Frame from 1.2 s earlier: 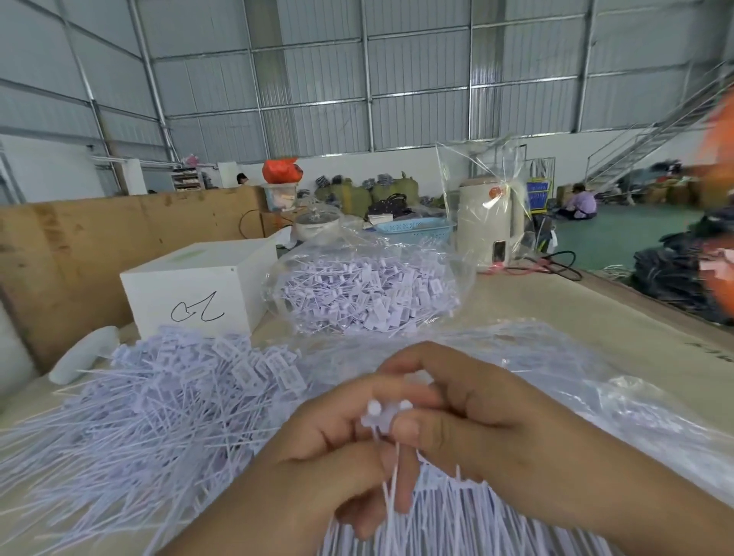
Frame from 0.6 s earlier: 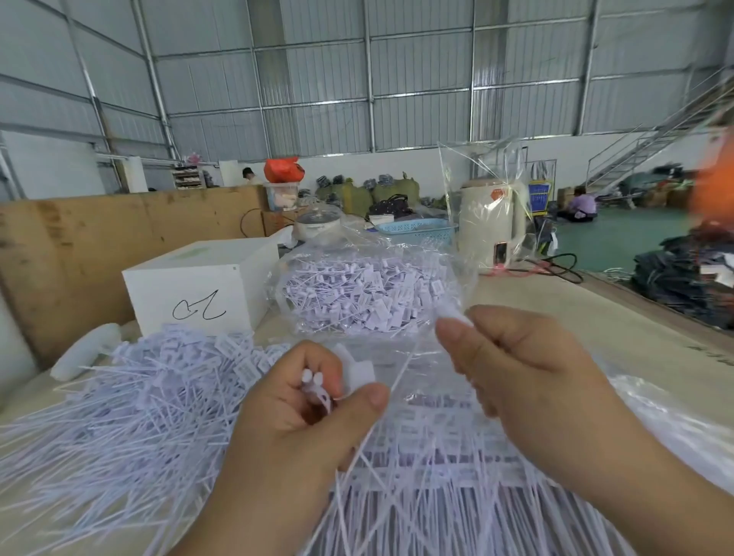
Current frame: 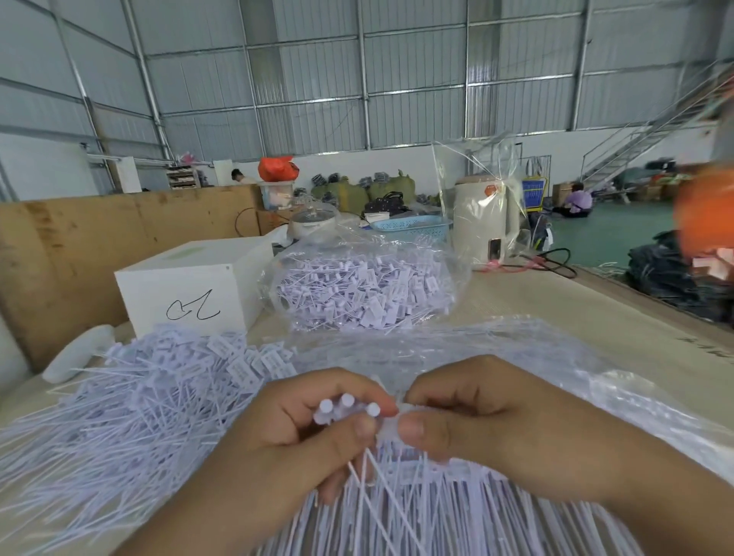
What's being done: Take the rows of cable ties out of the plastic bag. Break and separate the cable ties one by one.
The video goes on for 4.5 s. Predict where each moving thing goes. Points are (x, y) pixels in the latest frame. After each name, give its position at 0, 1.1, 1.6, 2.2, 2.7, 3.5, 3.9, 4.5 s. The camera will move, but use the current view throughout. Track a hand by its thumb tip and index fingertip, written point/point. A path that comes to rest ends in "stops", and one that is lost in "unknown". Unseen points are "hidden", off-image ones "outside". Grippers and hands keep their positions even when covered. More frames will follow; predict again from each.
bunch of white cable ties: (347, 422) (324, 409) (344, 405) (347, 396) (345, 420) (331, 398) (336, 407) (345, 422)
row of joined white cable ties: (407, 422) (400, 412) (405, 404) (415, 390) (406, 415) (452, 323) (410, 428) (416, 422)
left hand: (379, 431)/(387, 424) (378, 430)/(370, 410) (391, 453)/(397, 382) (402, 393)/(384, 392) (379, 451)/(411, 386) (376, 388)/(369, 394) unknown
right hand: (388, 430)/(440, 442) (393, 404)/(415, 443) (388, 421)/(369, 353) (376, 399)/(413, 422) (381, 444)/(371, 319) (415, 334)/(450, 367) (384, 457)/(370, 335) (404, 448)/(416, 445)

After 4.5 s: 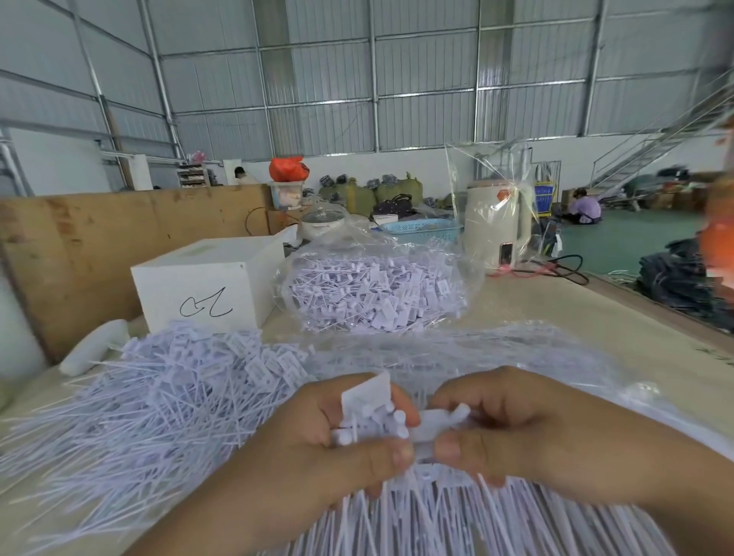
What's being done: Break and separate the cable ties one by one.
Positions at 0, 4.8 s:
bunch of white cable ties: (369, 422) (268, 291)
left hand: (421, 453)/(417, 438) (266, 324)/(273, 335)
right hand: (429, 450)/(437, 448) (275, 531)/(286, 467)

